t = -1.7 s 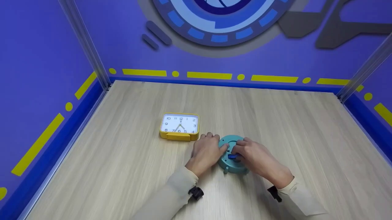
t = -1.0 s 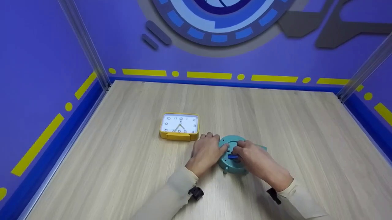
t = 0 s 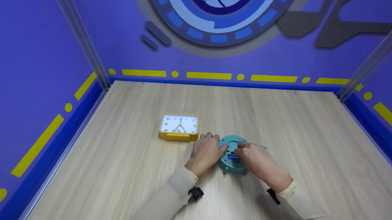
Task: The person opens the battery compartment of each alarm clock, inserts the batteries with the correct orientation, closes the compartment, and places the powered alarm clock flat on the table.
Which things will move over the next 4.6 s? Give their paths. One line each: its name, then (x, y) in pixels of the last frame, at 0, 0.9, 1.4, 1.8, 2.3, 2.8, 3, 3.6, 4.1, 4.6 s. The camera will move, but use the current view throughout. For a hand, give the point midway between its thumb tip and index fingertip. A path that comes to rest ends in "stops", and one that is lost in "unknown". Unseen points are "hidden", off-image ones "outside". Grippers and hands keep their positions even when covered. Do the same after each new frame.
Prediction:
right hand: (240, 157) (249, 153) (250, 155) stops

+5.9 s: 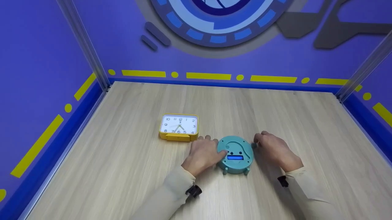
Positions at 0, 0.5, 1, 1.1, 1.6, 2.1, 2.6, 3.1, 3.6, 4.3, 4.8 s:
teal battery cover: (255, 145) (255, 145) (255, 145) (255, 145) (255, 145) (253, 144) (245, 150) (236, 154) (233, 157) stops
right hand: (259, 147) (260, 148) (259, 148) (259, 148) (259, 149) (257, 147) (250, 152) (243, 157) (239, 161) stops

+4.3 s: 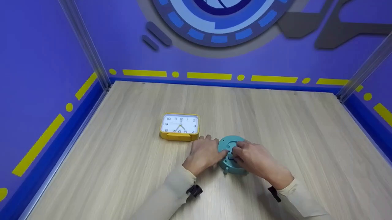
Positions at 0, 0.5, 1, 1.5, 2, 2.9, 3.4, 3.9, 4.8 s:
right hand: (238, 159) (238, 159) (243, 152) (249, 153) (249, 155) (249, 151) (249, 150) (251, 150) (244, 141)

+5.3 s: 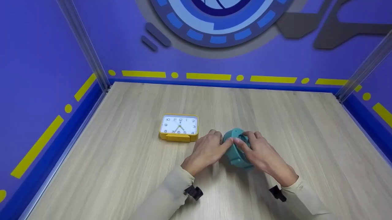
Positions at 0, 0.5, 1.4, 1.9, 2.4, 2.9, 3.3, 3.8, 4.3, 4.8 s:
left hand: (229, 145) (232, 141) (234, 138) (234, 141) (235, 144) (231, 148) (231, 152) stops
right hand: (242, 138) (242, 138) (247, 135) (248, 131) (244, 134) (251, 132) (256, 133) (259, 137) (259, 143) (258, 149)

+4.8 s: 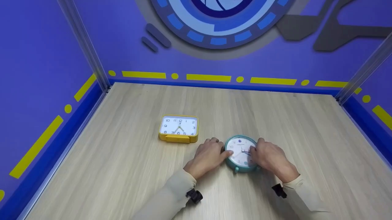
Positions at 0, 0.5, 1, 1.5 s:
left hand: (229, 153) (229, 153) (229, 150) (229, 143)

